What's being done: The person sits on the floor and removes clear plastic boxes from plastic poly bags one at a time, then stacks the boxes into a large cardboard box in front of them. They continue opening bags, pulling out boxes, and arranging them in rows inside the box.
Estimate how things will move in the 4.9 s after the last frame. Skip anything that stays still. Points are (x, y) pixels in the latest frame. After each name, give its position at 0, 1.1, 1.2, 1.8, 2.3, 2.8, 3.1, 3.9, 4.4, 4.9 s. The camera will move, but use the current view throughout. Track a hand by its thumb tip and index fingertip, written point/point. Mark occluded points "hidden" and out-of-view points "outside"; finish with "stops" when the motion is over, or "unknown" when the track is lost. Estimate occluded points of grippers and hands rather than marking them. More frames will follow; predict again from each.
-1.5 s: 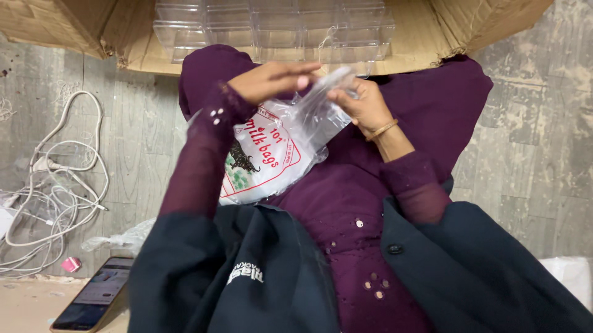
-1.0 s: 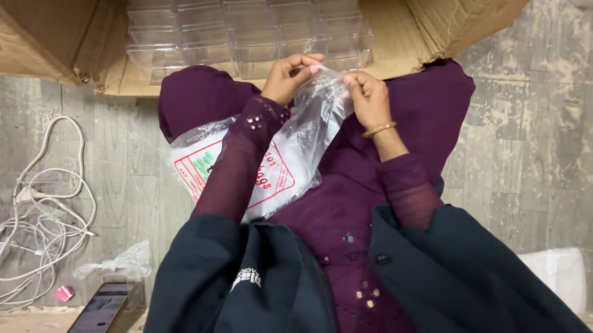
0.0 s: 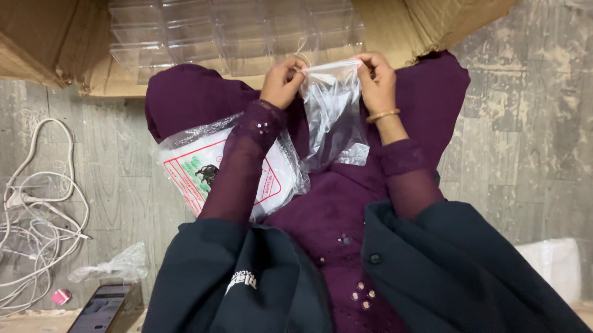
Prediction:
plastic packet of milk bags with red print: (232, 171) (232, 171) (232, 171) (195, 178) (231, 163) (228, 162) (228, 162) (234, 160) (194, 177) (180, 158)
clear poly bag: (332, 113) (463, 139) (494, 66) hidden hidden hidden hidden hidden hidden hidden
bunch of whitish poly bags: hidden hidden hidden hidden hidden hidden hidden hidden (268, 109) (343, 142)
left hand: (303, 73)/(305, 70) (279, 57)/(283, 54) (168, 21)/(150, 8) (187, 153)/(167, 140) (236, 92)/(217, 95) (237, 99)/(222, 102) (239, 101)/(225, 104) (240, 109)/(222, 107) (206, 107)/(188, 63) (303, 73)/(307, 60)
right hand: (358, 66)/(355, 61) (496, 113)/(488, 125) (525, 85)/(513, 83) (310, 116)/(300, 114) (296, 107)/(289, 100) (264, 121)/(267, 113) (261, 128)/(267, 121) (269, 132)/(265, 131) (296, 98)/(285, 85) (371, 132)/(356, 125)

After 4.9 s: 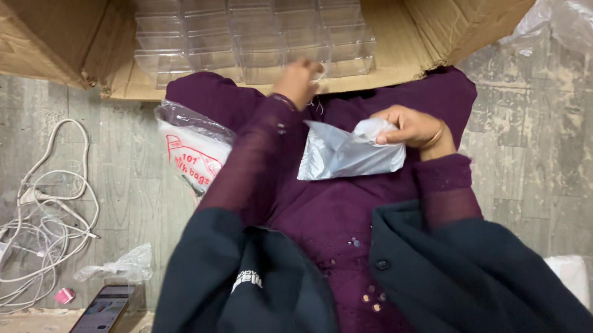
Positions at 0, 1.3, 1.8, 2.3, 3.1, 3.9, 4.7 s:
bunch of whitish poly bags: (350, 151) (321, 129) (323, 126) (326, 130) (317, 123) (324, 141) (317, 134)
clear poly bag: hidden hidden hidden hidden (349, 97) (350, 114) (343, 123)
left hand: (312, 84)/(317, 72) (317, 129)/(317, 130) (325, 74)/(330, 70) (331, 73)/(334, 73) (316, 67)/(315, 49) (320, 89)/(316, 79) (318, 77)/(317, 71)
right hand: (378, 142)/(363, 135) (343, 89)/(338, 80) (350, 86)/(350, 82) (354, 77)/(350, 72) (378, 50)/(371, 37) (372, 73)/(374, 65) (369, 74)/(368, 73)

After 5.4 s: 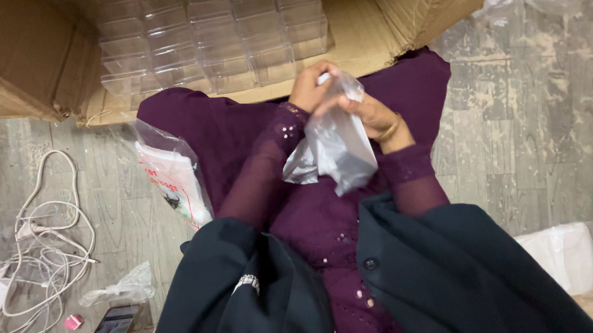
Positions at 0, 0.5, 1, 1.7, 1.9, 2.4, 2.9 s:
bunch of whitish poly bags: (308, 143) (330, 129) (325, 130) (289, 125) (289, 118) (301, 137) (304, 143)
clear poly bag: (346, 137) (466, 109) hidden hidden hidden hidden hidden
clear poly bag: hidden hidden hidden (306, 95) (298, 97) (327, 112) (333, 104)
left hand: (331, 77)/(334, 71) (333, 74)/(340, 67) (328, 70)/(336, 69) (258, 70)/(251, 65) (253, 70)/(251, 50) (281, 78)/(287, 78) (306, 68)/(307, 68)
right hand: (350, 93)/(329, 108) (495, 99)/(484, 108) (348, 85)/(346, 84) (311, 49)/(300, 39) (308, 58)/(287, 37) (330, 63)/(326, 62) (343, 72)/(317, 85)

